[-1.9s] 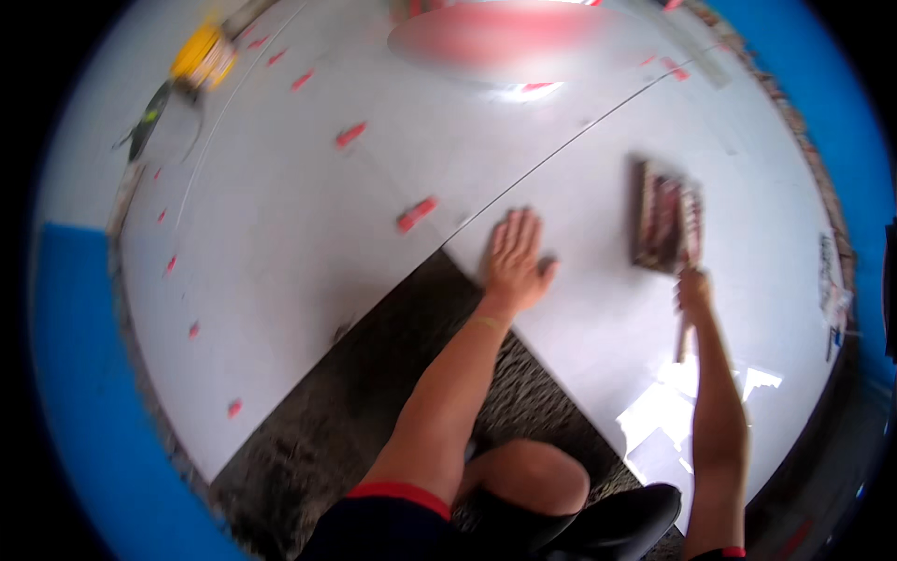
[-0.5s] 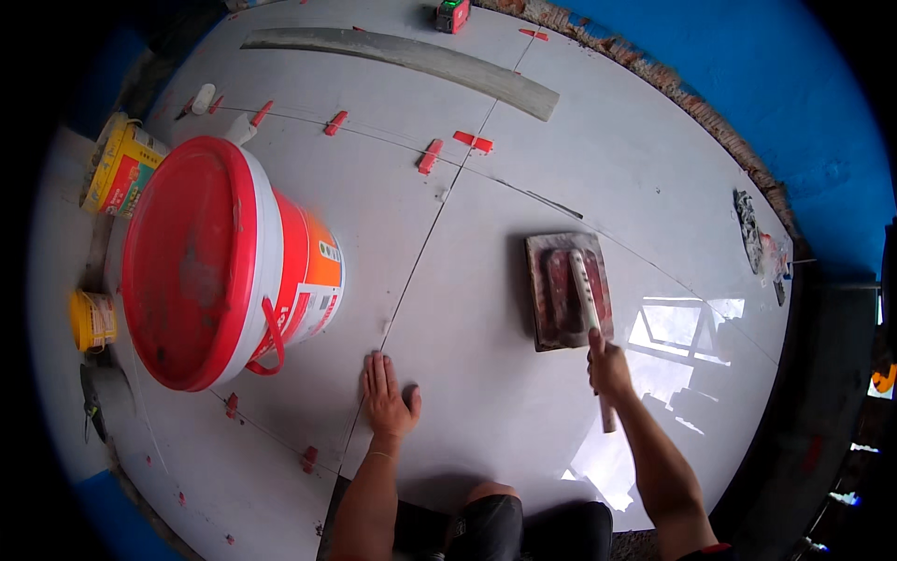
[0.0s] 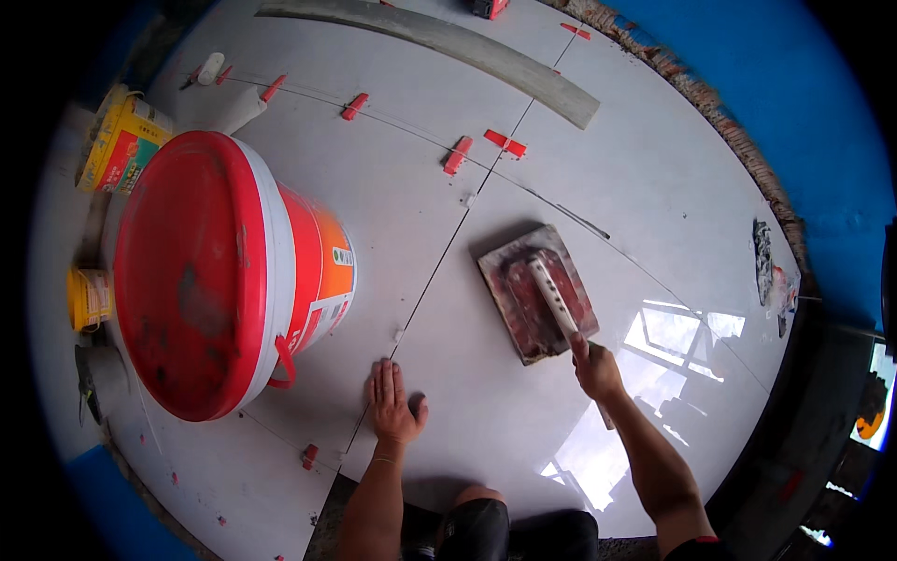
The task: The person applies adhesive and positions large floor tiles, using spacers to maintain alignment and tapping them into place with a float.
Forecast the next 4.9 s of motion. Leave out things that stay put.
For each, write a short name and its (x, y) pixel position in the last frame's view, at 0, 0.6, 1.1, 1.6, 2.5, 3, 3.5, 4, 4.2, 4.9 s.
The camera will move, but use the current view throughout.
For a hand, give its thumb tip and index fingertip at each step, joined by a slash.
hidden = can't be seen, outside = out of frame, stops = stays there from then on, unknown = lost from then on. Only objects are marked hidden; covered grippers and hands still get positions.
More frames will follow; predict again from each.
red tile tapping float with white handle: (542, 296) (509, 303) (649, 443) outside (753, 558) (758, 500) (767, 451) (751, 415) (753, 460) (717, 411)
left hand: (423, 400)/(394, 364) (420, 399)/(391, 363) (435, 383)/(406, 364) (665, 394)/(675, 363) (690, 351)/(700, 323) unknown
right hand: (582, 338)/(584, 365) (544, 349)/(554, 369) (650, 472)/(631, 487) outside outside (736, 530)/(724, 525) (752, 487)/(737, 490) (742, 459)/(726, 466) (739, 469)/(719, 471) (779, 351)/(776, 352)

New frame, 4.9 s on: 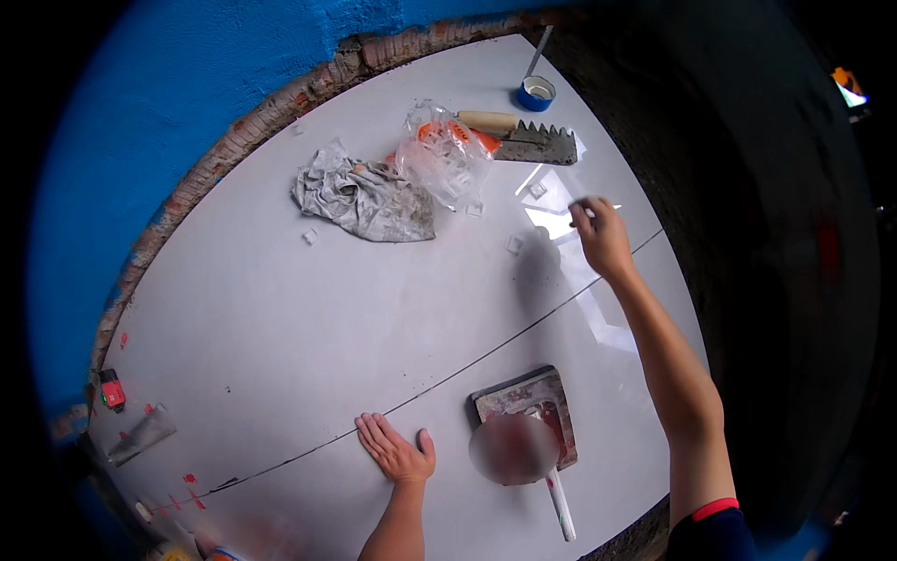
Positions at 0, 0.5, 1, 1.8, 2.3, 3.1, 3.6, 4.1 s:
red tile tapping float with white handle: (526, 432) (526, 432) (526, 432) (526, 432) (526, 432) (526, 432) (526, 432) (514, 528)
blue round-based height gauge with metal ruler: (535, 91) (535, 91) (604, 123) (723, 455) (716, 442) stops
left hand: (420, 432)/(375, 414) (429, 435)/(381, 418) (425, 431)/(379, 415) (411, 417)/(377, 406) (391, 405)/(351, 390) (434, 544)/(411, 542) (462, 557)/(431, 554) (443, 554)/(419, 548)
right hand: (573, 211)/(574, 211) (564, 54)/(545, 32) (682, 136)/(683, 137) (764, 468)/(764, 468) (670, 496)/(680, 489) (580, 504)/(606, 491) (610, 454)/(601, 438) (531, 546)/(544, 533)

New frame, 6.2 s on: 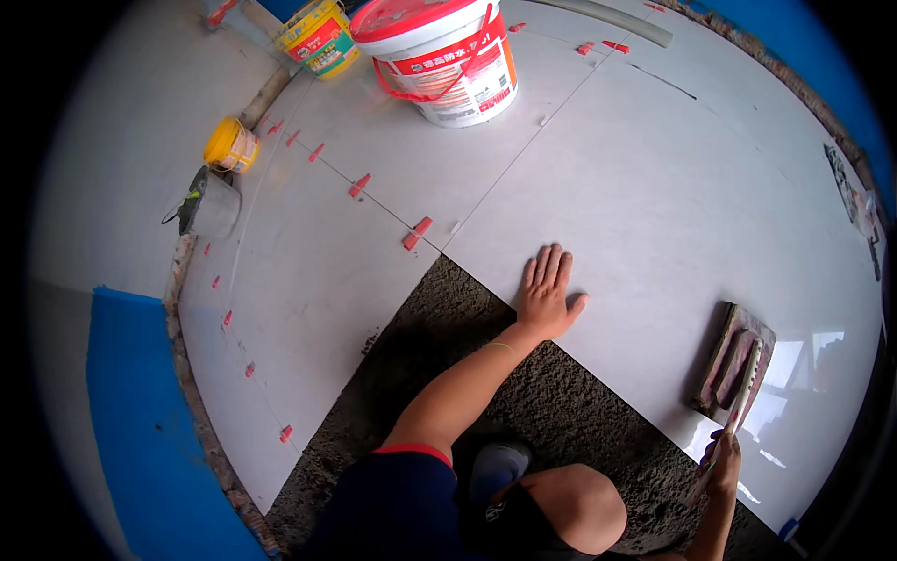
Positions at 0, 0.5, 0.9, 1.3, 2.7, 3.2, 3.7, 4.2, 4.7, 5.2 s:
red tile tapping float with white handle: (733, 369) hidden (760, 272) (693, 277) (723, 204) (665, 224) (715, 172) (714, 92) (701, 72) (717, 7)
left hand: (579, 292)/(558, 250) (523, 256)/(486, 235) (520, 255)/(486, 234) (520, 256)/(488, 235) (542, 235)/(504, 214) (559, 196)/(520, 173) (571, 184)/(537, 157) (575, 186)/(539, 156) stops

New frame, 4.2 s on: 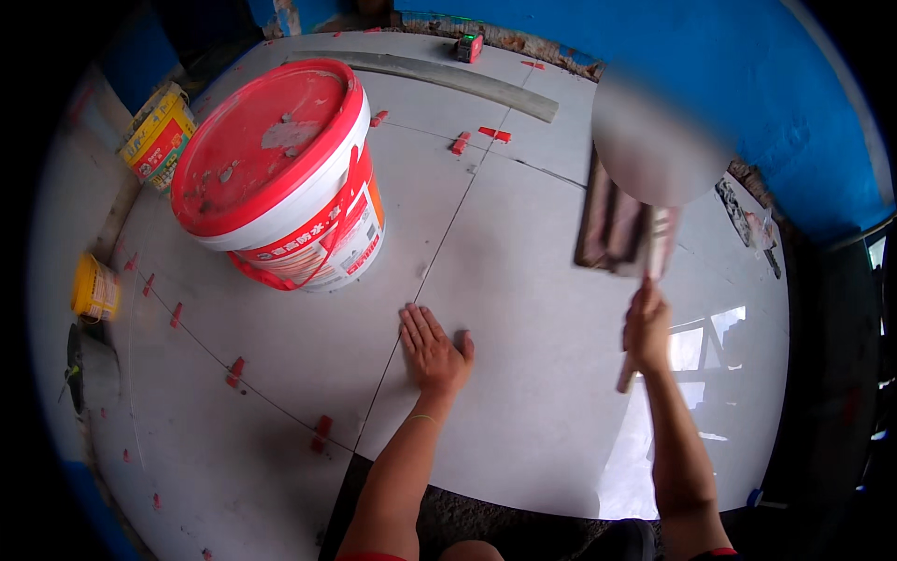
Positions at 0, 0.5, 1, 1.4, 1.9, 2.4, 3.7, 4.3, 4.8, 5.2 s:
red tile tapping float with white handle: (628, 217) (618, 199) (663, 122) (550, 247) (668, 207) (563, 275) (752, 391) (817, 388) (795, 307) (735, 326)
left hand: (465, 335)/(420, 309) (468, 335)/(423, 309) (470, 336)/(424, 307) (469, 335)/(424, 305) (470, 334)/(429, 303) (463, 328)/(422, 299) (666, 400)/(656, 372) (666, 395)/(656, 367) stops
right hand: (642, 275)/(630, 308) (642, 250)/(629, 288) (695, 225)/(673, 265) (566, 261)/(567, 294) (706, 271)/(687, 305) (585, 291)/(588, 326) (752, 410)/(737, 428) (813, 437)/(797, 448) (802, 350)/(786, 370) (747, 339)/(735, 358)

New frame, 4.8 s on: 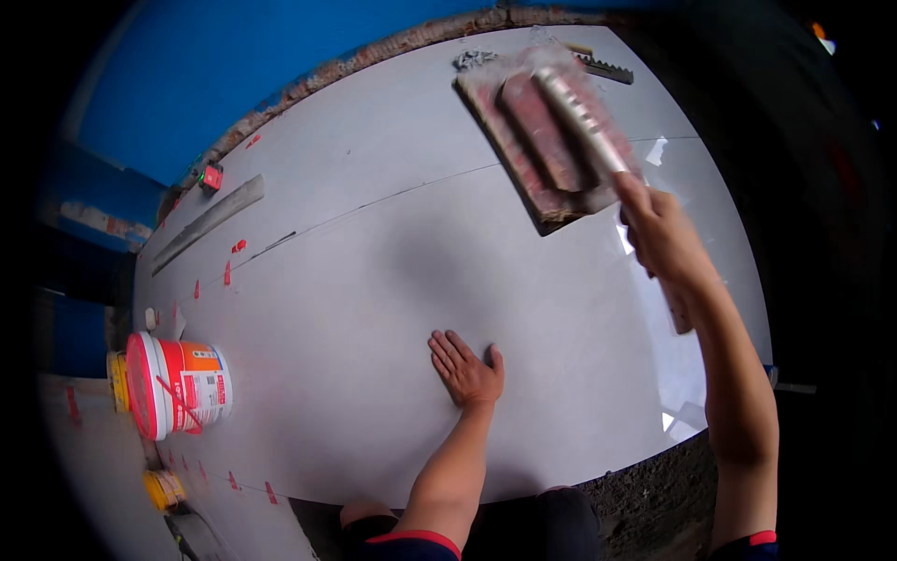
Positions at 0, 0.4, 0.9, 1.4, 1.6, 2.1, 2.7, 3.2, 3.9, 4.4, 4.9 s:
red tile tapping float with white handle: (554, 140) (487, 238) (659, 241) (691, 310) (780, 309) (773, 330) (801, 371) (826, 369) (732, 381) (717, 352) (818, 418)
left hand: (492, 347)/(447, 332) (489, 346)/(445, 332) (481, 342)/(439, 328) (477, 334)/(435, 322) unknown
right hand: (627, 191)/(630, 237) (522, 238)/(533, 269) (686, 253)/(678, 283) (709, 327)/(694, 359) (782, 385)/(757, 405) (779, 386)/(754, 406) (779, 439)/(751, 449) (798, 429)/(774, 438) (738, 403)/(719, 423) (725, 372)/(706, 388) (788, 483)/(764, 492)

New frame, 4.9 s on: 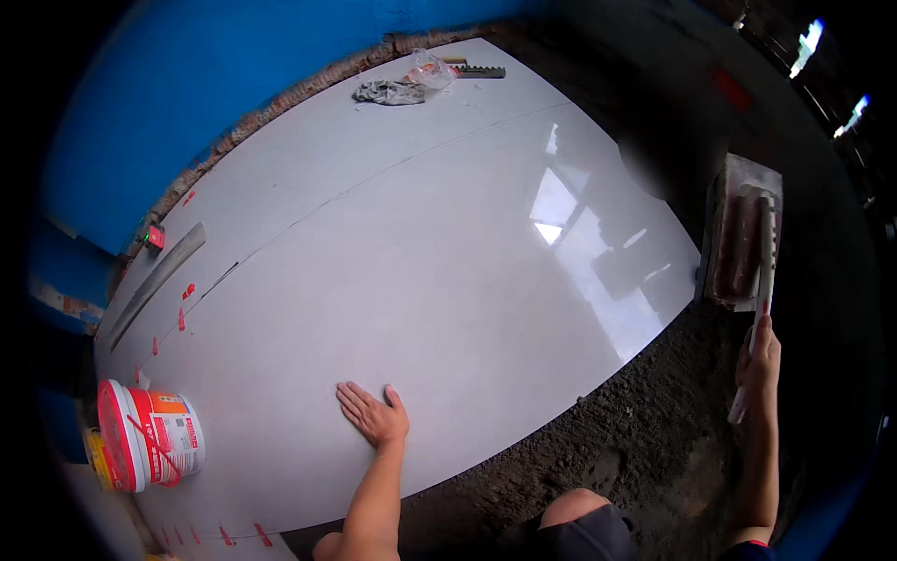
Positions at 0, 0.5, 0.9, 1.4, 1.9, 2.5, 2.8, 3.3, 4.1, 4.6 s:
red tile tapping float with white handle: (744, 238) (449, 278) (418, 289) (418, 289) (418, 289) (422, 304) (472, 336) (510, 306) (330, 224) (324, 289)
blue round-based height gauge with metal ruler: (711, 274) (711, 274) (707, 272) (694, 267) stops
left hand: (387, 389)/(346, 384) (375, 388)/(339, 383) (368, 390)/(336, 384) (358, 389)/(327, 383) (359, 390)/(328, 384) (362, 387)/(331, 382) (379, 390)/(343, 384) (392, 387)/(353, 381) (397, 382)/(356, 378) (397, 376)/(356, 374)
right hand: (760, 321)/(742, 345) (483, 302)/(493, 328) (689, 273)/(703, 267) (693, 279)/(693, 273) (613, 286)/(609, 290) (462, 359)/(472, 356) (504, 387)/(508, 386) (542, 359)/(547, 380) (350, 223)/(373, 250) (326, 297)/(359, 312)

